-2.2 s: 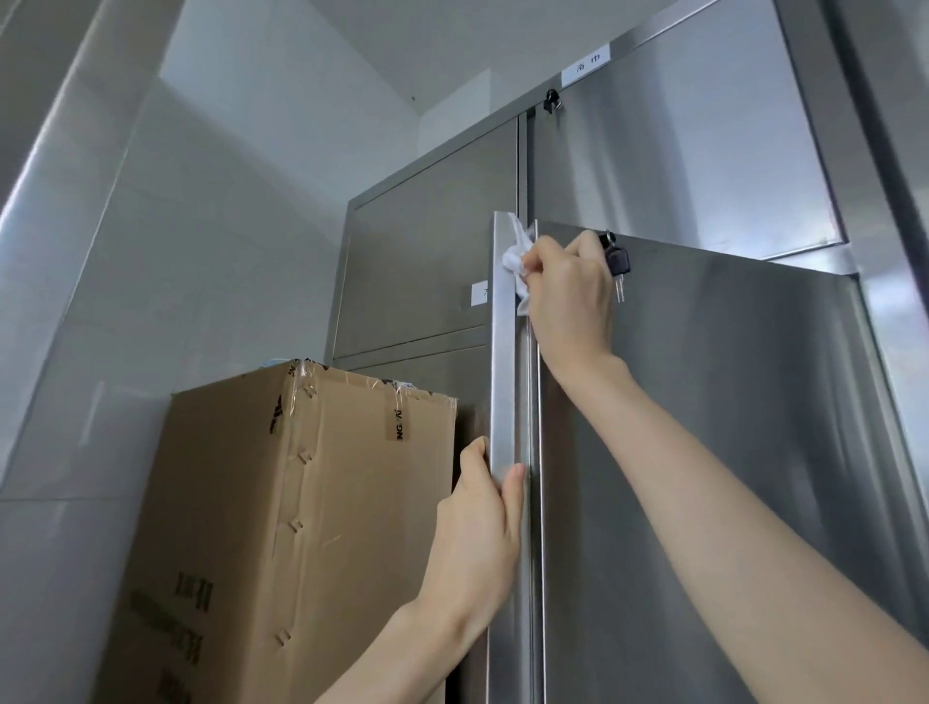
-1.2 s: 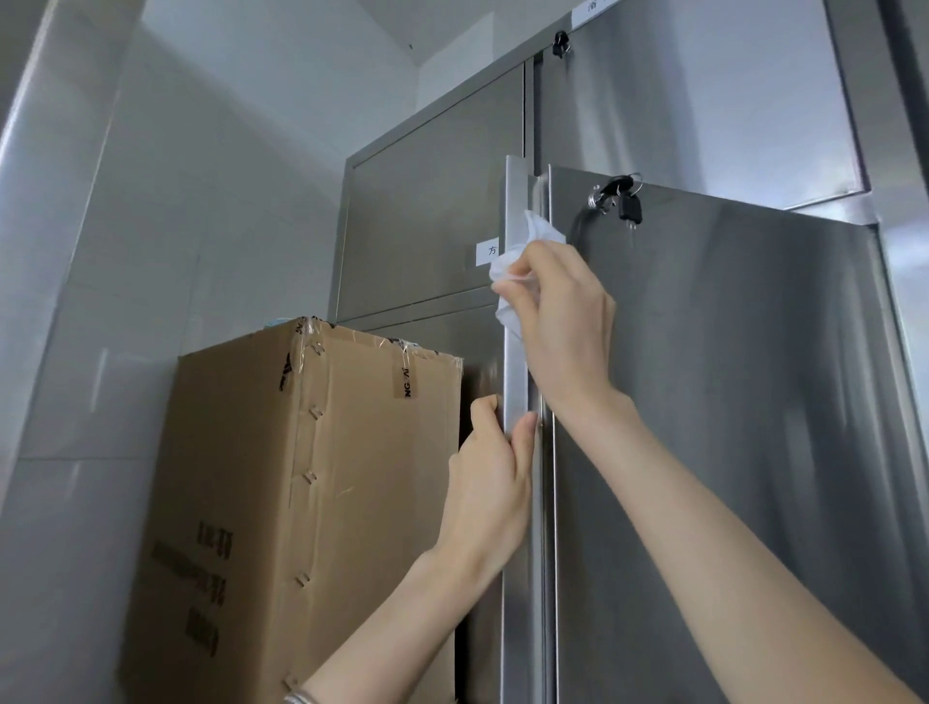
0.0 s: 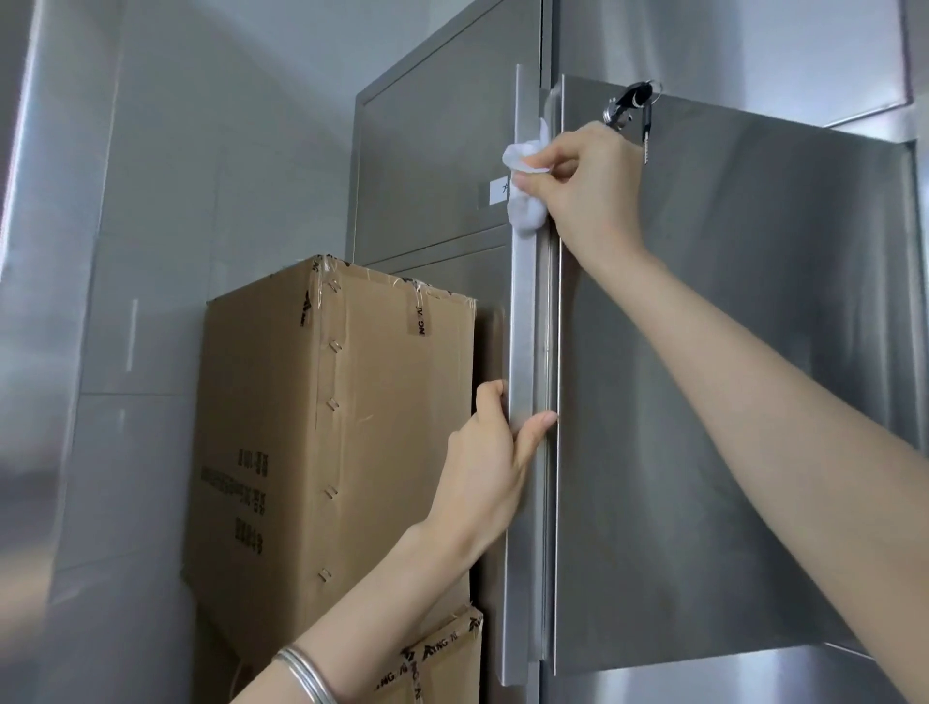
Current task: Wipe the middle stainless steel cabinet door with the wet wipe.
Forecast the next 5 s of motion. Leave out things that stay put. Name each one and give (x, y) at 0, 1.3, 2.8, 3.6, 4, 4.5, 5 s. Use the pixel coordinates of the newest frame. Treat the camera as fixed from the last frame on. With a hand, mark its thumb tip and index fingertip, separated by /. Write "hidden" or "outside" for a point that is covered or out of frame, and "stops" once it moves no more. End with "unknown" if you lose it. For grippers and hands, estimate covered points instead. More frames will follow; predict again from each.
white wet wipe: (527, 181) (521, 479) (531, 640) (634, 561) (603, 555) (597, 616) (623, 644)
tall stainless steel cabinet door: (718, 385) (715, 344) (725, 347) (669, 455) stops
short stainless steel cabinet door: (711, 682) (711, 682) (711, 682) (711, 682) (711, 682) (644, 646) (667, 660)
left hand: (545, 405)/(510, 398) (528, 361)/(495, 390) (526, 358)/(504, 396) (523, 579)/(506, 543) (549, 589)/(524, 559) (541, 595)/(521, 572) (542, 601)/(523, 587)
right hand: (519, 172)/(525, 162) (556, 498)/(531, 485) (565, 625)/(548, 632) (637, 563)/(631, 554) (625, 571)/(616, 562) (614, 623)/(608, 621) (641, 656)/(636, 653)

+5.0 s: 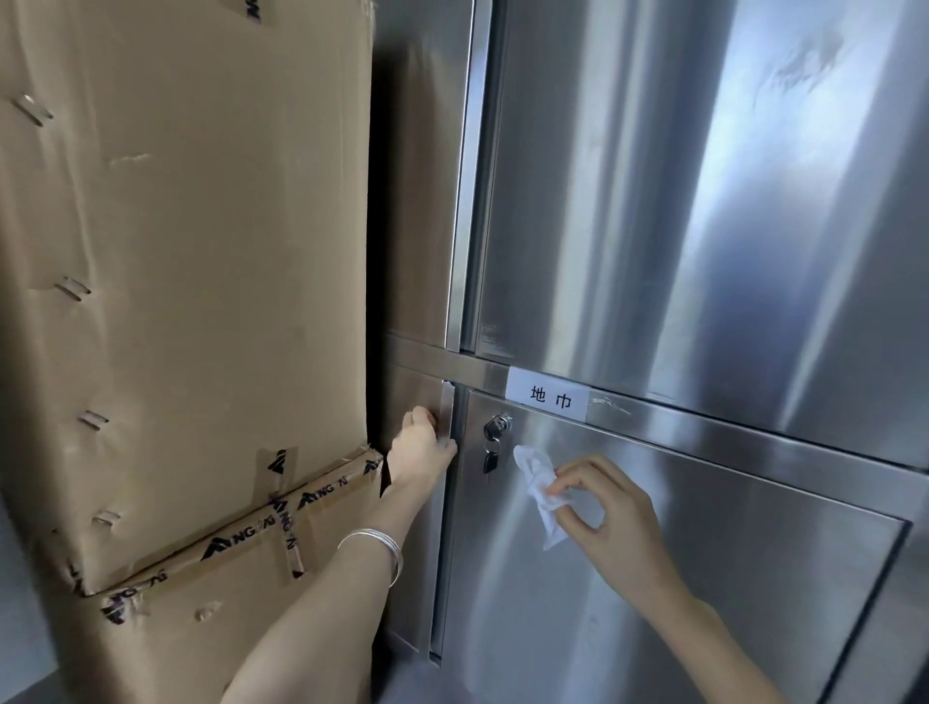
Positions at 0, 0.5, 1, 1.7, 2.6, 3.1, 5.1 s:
white wet wipe: (541, 491) (510, 518) (369, 621) (352, 668) (385, 613) (374, 633) hidden
short stainless steel cabinet door: (653, 573) (635, 629) (622, 688) outside (610, 679) (601, 662) (611, 644)
left hand: (452, 442)/(431, 427) (409, 489)/(397, 487) outside outside outside outside outside
right hand: (561, 502)/(557, 501) (534, 531)/(527, 527) (389, 652)/(371, 630) (382, 685)/(357, 667) (410, 633)/(396, 620) (395, 647)/(384, 626) unknown

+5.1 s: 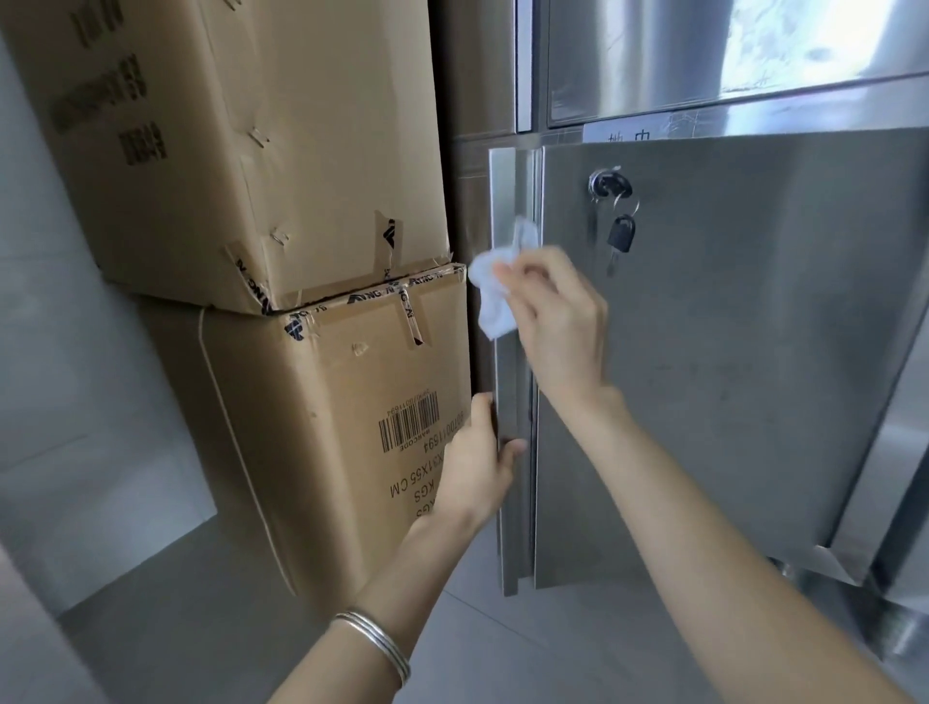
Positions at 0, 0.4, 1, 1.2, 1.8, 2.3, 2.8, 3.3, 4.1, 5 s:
white wet wipe: hidden hidden (506, 227) (508, 320) (506, 407) (514, 413) (516, 414) (510, 460) (511, 463) (509, 548)
short stainless steel cabinet door: (704, 363) (703, 366) (703, 364) (712, 364) (701, 360) (682, 359) stops
left hand: (519, 433)/(499, 407) (523, 436)/(499, 408) (523, 442)/(500, 415) (523, 439)/(497, 411) (508, 328)/(508, 354) (520, 321)/(492, 363) (519, 320)/(502, 356) (518, 323)/(500, 358) (512, 381)/(491, 405) (508, 372)/(485, 400)

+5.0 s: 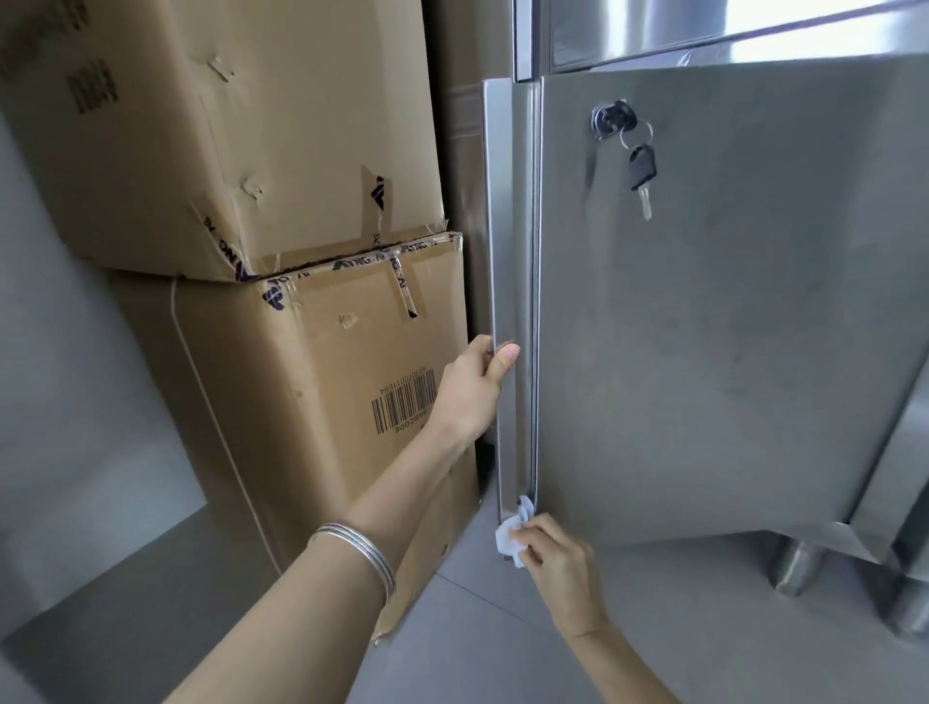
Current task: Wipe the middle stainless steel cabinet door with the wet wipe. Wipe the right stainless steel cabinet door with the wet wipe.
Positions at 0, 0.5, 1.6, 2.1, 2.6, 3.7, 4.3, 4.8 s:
white wet wipe: (514, 533) (655, 375) outside hidden hidden hidden hidden hidden
short stainless steel cabinet door: (711, 312) (722, 295) (716, 247) (716, 247) (716, 247) hidden hidden hidden
left hand: (512, 342)/(487, 372) (534, 298)/(519, 248) (742, 93)/(766, 44) unknown
right hand: (539, 567)/(523, 550) (672, 396)/(655, 384) outside unknown

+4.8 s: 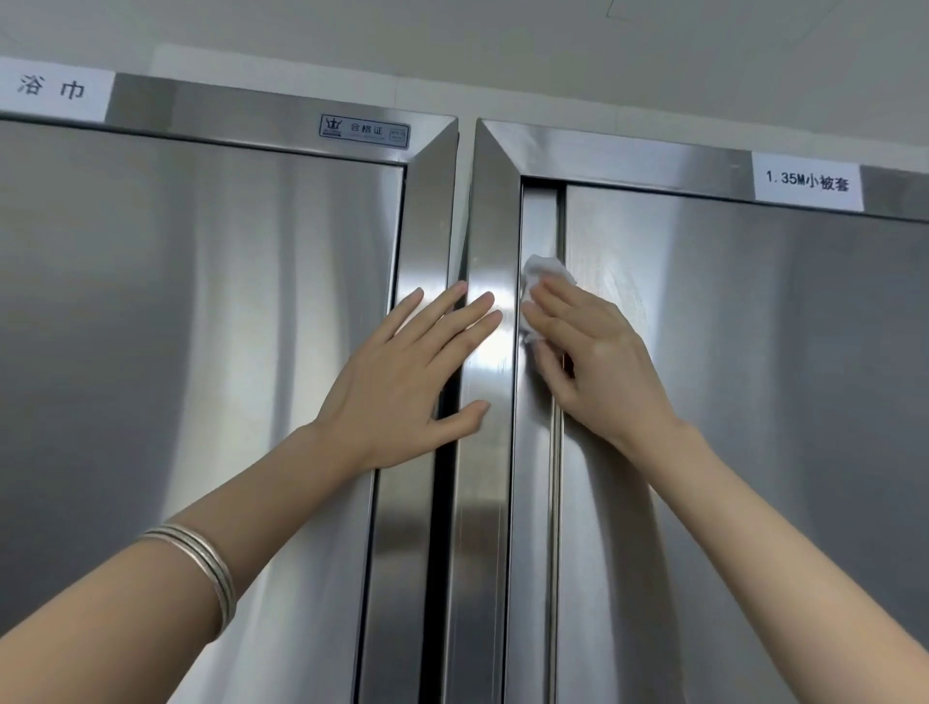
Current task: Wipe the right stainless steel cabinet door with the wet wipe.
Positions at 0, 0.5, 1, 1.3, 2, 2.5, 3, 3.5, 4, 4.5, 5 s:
white wet wipe: (541, 287) (540, 254) (539, 216) (536, 246) (540, 322) (538, 460) (530, 623) outside outside outside outside
left hand: (484, 391)/(489, 308) (482, 393)/(489, 308) (483, 392)/(489, 308) (483, 390)/(488, 306) (487, 475)/(493, 385) (487, 544)/(492, 443) (494, 564)/(511, 494) outside/(489, 681) outside/(489, 675) outside outside
right hand: (538, 336)/(529, 312) (541, 279)/(534, 259) (537, 228)/(538, 233) (535, 278)/(531, 272) (541, 340)/(552, 351) (535, 475)/(538, 477) (539, 646)/(534, 627) outside outside outside outside

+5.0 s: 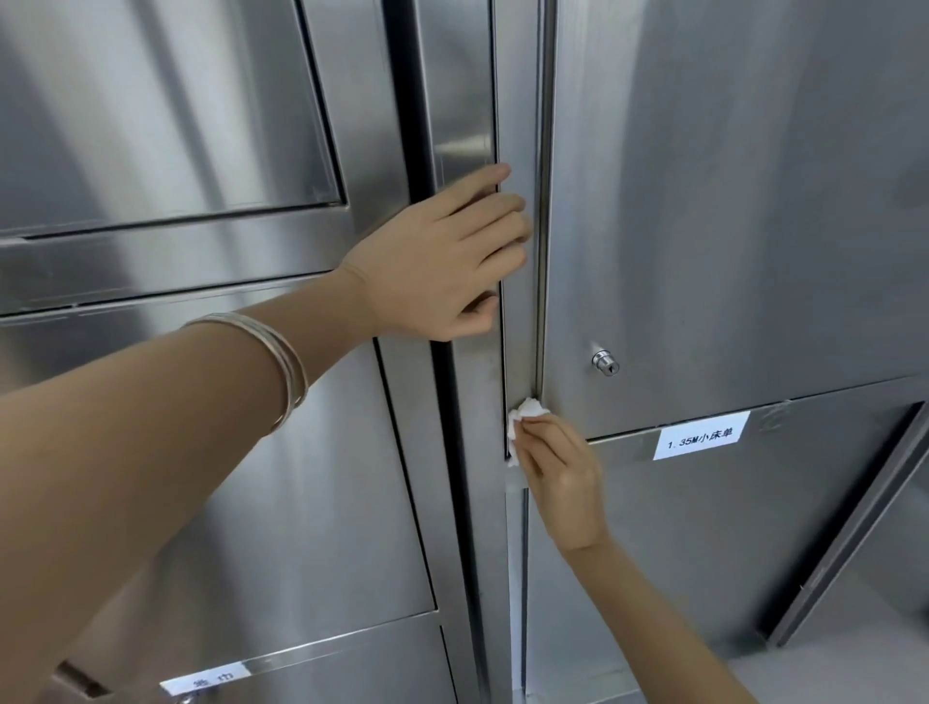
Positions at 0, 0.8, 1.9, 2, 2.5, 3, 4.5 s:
white wet wipe: (523, 424) (521, 419) (617, 423) (713, 371) outside outside outside
left hand: (491, 279)/(489, 252) (484, 398)/(506, 363) (513, 389)/(541, 336) (576, 339)/(601, 288) outside outside outside
right hand: (526, 439)/(524, 433) (525, 424)/(526, 427) (626, 437)/(620, 435) (726, 390)/(725, 389) outside outside outside

